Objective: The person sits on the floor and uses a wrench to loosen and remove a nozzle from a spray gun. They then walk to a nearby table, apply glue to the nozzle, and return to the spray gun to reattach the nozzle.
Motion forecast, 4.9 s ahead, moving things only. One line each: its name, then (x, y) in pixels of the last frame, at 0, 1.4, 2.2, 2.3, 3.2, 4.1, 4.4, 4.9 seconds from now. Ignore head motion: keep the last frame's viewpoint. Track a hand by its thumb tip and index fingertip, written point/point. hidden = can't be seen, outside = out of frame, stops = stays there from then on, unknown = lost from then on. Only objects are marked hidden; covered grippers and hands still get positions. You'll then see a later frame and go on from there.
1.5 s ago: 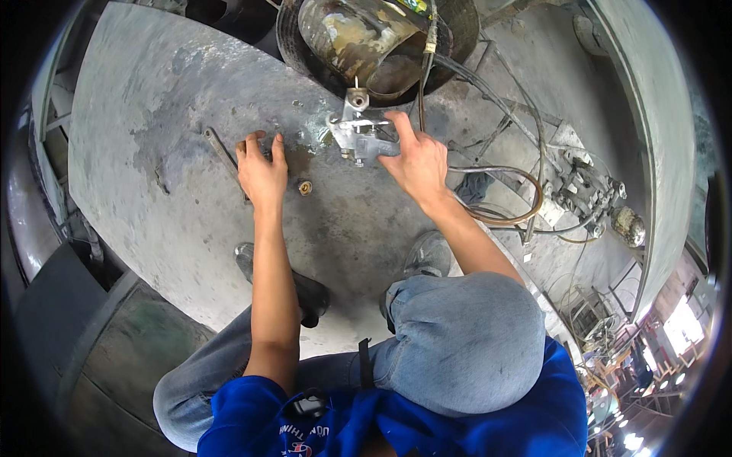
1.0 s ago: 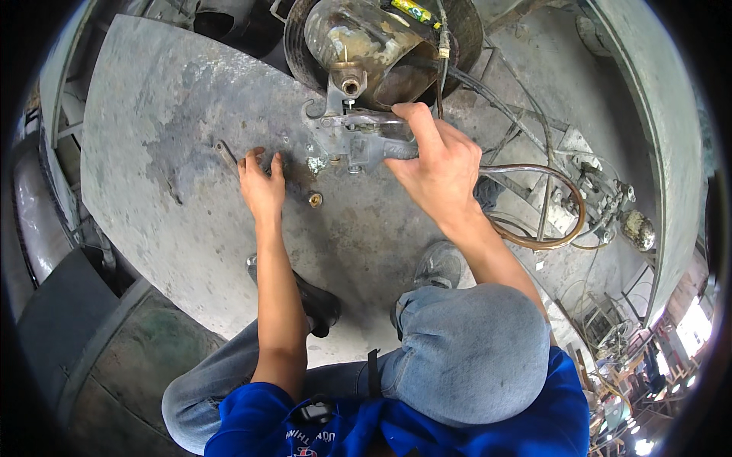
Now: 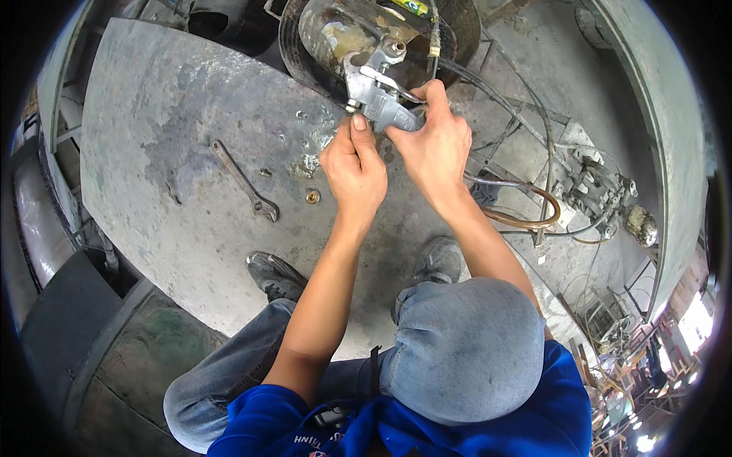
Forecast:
silver spray gun: (379, 94) (387, 101) (390, 98) (392, 93) (252, 6) (220, 22) (210, 38) (183, 58)
brown spray gun hose: (556, 209) (529, 212) (534, 206) (533, 196) (498, 57) (462, 26) (470, 26) (468, 148)
left hand: (367, 117)/(367, 136) (369, 111)/(366, 126) (374, 116)/(372, 145) (371, 113)/(372, 145) (226, 42)/(255, 55) (213, 54)/(237, 60) (206, 54)/(226, 64) (190, 72)/(212, 85)
right hand: (393, 127)/(420, 100) (389, 130)/(419, 105) (394, 130)/(421, 106) (395, 129)/(421, 103) (276, 43)/(301, 5) (248, 48)/(263, 6) (243, 62)/(252, 14) unknown

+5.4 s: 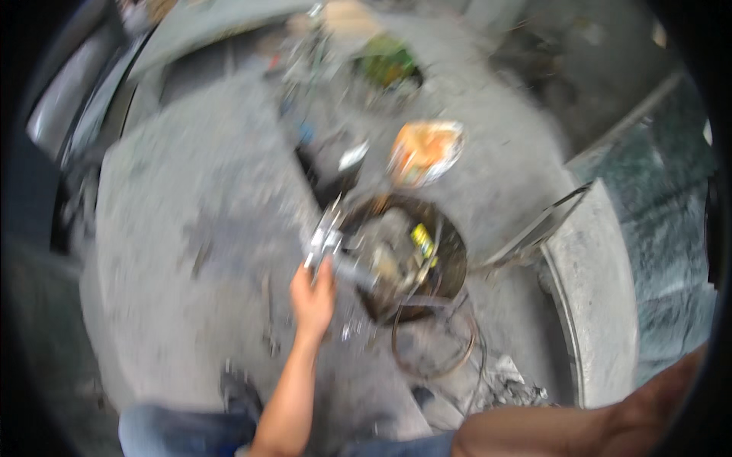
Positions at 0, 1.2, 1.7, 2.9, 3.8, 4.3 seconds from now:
silver spray gun: (328, 244) (334, 233) (290, 238) (350, 309) (373, 338) (366, 339)
brown spray gun hose: (435, 376) hidden (398, 334) hidden (313, 425) (321, 423)
left hand: (328, 261)/(330, 265) (328, 257)/(332, 260) (263, 252)/(266, 267) (325, 303)/(315, 316) (360, 347)/(345, 357) (355, 342)/(342, 350)

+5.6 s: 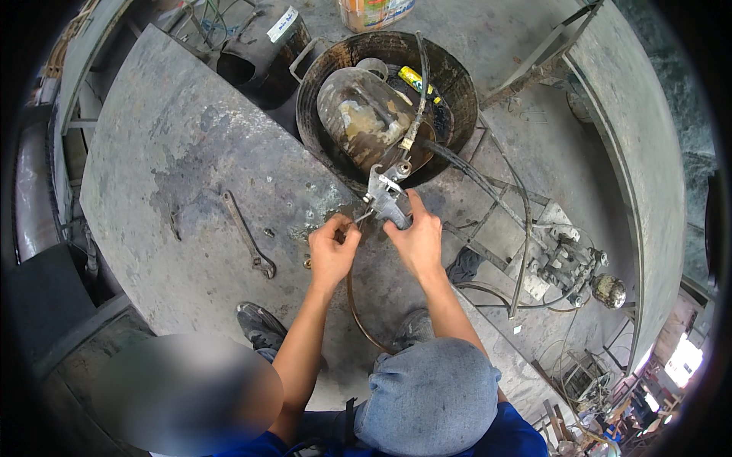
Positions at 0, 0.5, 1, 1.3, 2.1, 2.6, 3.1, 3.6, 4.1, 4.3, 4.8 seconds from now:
silver spray gun: (385, 197) (402, 196) (400, 196) (398, 196) (450, 174) (446, 183) (433, 185) (432, 183) (433, 183) (433, 184) (424, 183)
thin metal spray gun needle: hidden hidden hidden hidden (387, 208) (390, 224) (389, 229) (387, 228) stops
small metal adjusting knob: (341, 234) (299, 221) (308, 254) stops
brown spray gun hose: (355, 316) (356, 292) (358, 290) (361, 302) (361, 293) (360, 295) (387, 288) (386, 285) (386, 285) (387, 286) (382, 290)
left hand: (351, 226)/(351, 226) (305, 221)/(303, 212) (351, 221)/(348, 217) (383, 208)/(378, 207) (360, 233)/(355, 231) (363, 242)/(359, 236) (375, 236)/(371, 235) (370, 236)/(367, 239) (371, 235)/(369, 238) (373, 236)/(370, 238) (366, 231)/(368, 247)
right hand: (392, 221)/(411, 189) (405, 219)/(421, 191) (406, 222)/(420, 195) (402, 223)/(414, 198) (441, 198)/(466, 175) (417, 205)/(430, 178) (404, 217)/(414, 182) (403, 216)/(414, 180) (404, 216)/(416, 179) (405, 215)/(416, 180) (397, 217)/(413, 177)

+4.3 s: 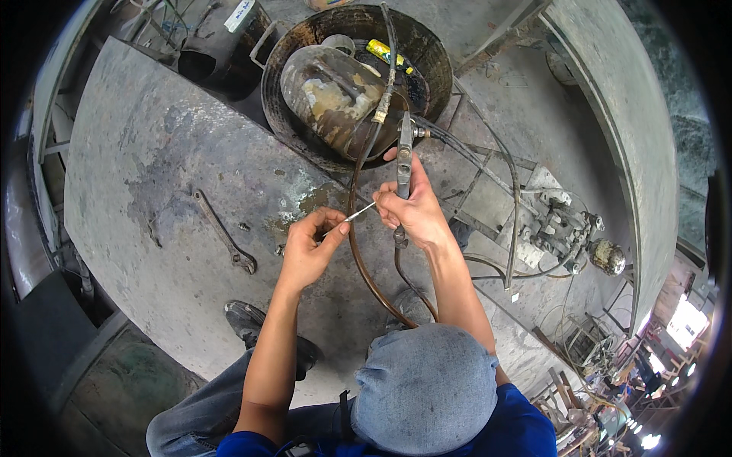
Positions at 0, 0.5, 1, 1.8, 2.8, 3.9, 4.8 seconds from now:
silver spray gun: (405, 160) (393, 161) (397, 160) (393, 160) (572, 210) (314, 230) (308, 226)
thin metal spray gun needle: (360, 213) (355, 211) (355, 213) (355, 216) (313, 188) (239, 183) (361, 213)
brown spray gun hose: (365, 275) (360, 281) (360, 282) (357, 282) (414, 287) (444, 270) (400, 295)
left hand: (345, 223)/(343, 226) (336, 219)/(341, 236) (342, 224)/(342, 228) (341, 222)/(342, 227) (293, 204)/(294, 208) (238, 190)/(246, 186) (352, 220)/(353, 213)
right hand: (377, 197)/(386, 158) (368, 201)/(382, 155) (370, 202)/(382, 158) (366, 204)/(380, 155) (546, 211)/(568, 208) (337, 253)/(331, 220) (374, 228)/(373, 196)

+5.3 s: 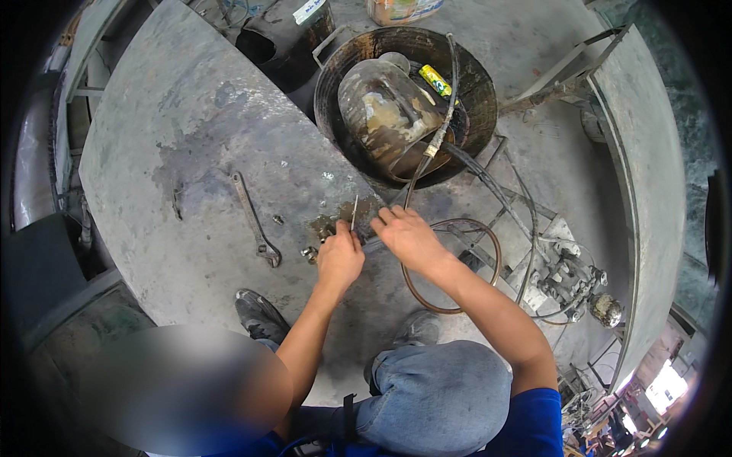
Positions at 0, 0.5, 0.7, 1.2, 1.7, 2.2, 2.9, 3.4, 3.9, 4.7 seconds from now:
thin metal spray gun needle: (355, 213) (349, 211) (366, 206) (409, 252) (420, 247) (459, 220) hidden hidden hidden hidden
brown spray gun hose: (494, 246) (481, 204) (482, 204) (482, 204) (482, 204) (482, 204) hidden hidden hidden hidden
left hand: (353, 233)/(346, 231) (338, 228)/(335, 224) (355, 225)/(358, 227) (395, 264)/(402, 275) (411, 261)/(413, 262) (455, 214)/(436, 243) unknown
right hand: (393, 238)/(380, 226) (408, 225)/(412, 207) (409, 219)/(411, 214) (408, 243)/(417, 263) (427, 238)/(442, 259) (477, 247)/(473, 227) unknown

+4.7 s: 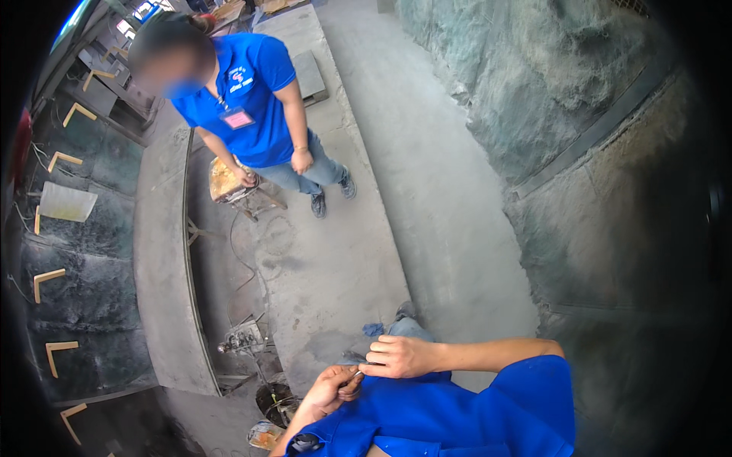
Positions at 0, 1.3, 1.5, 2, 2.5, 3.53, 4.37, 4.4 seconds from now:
thin metal spray gun needle: (358, 372) (422, 224) (428, 236) (433, 259) (462, 267) (435, 167) (416, 59) (414, 56)
left hand: (354, 367)/(354, 384) (404, 222)/(409, 212) (413, 231)/(418, 222) (423, 250)/(414, 251) (456, 270)/(459, 263) (428, 163)/(423, 171) (415, 59)/(416, 62) (412, 55)/(413, 58)
right hand: (377, 369)/(369, 365) (441, 229)/(440, 263) (444, 243)/(439, 274) (448, 275)/(447, 285) (476, 292)/(478, 290) (470, 182)/(470, 181) (420, 59)/(419, 57) (417, 55)/(416, 54)

